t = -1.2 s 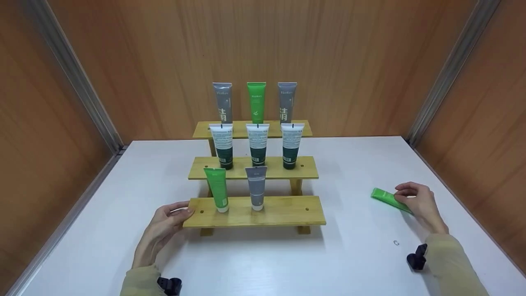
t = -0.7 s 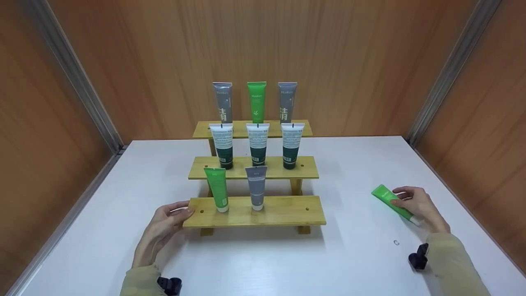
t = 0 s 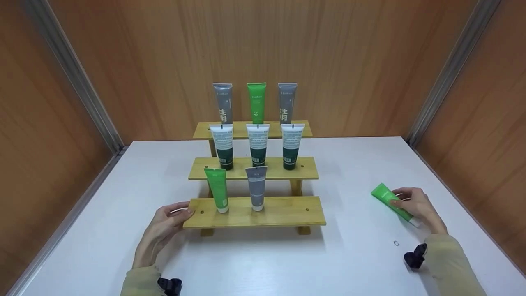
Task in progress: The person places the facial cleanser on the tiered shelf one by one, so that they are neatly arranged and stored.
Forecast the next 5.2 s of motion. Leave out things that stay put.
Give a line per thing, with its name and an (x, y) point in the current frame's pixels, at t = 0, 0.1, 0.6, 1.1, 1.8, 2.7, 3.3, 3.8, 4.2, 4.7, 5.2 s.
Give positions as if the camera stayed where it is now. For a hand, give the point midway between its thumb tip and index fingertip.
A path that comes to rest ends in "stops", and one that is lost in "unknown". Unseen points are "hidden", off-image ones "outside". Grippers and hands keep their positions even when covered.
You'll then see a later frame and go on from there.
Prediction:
green facial cleanser tube: (395, 205) (395, 204) (394, 201) (391, 198) (380, 192) (359, 186) (343, 185) (331, 185) (321, 185) (307, 186) (297, 186)
right hand: (388, 198) (388, 197) (387, 193) (384, 190) (373, 182) (353, 177) (338, 176) (327, 176) (317, 176) (304, 177) (293, 178)

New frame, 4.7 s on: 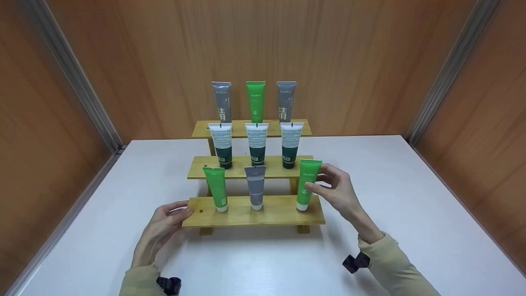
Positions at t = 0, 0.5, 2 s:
green facial cleanser tube: (307, 185) (296, 185) (292, 187)
right hand: (303, 176) (293, 177) (288, 180)

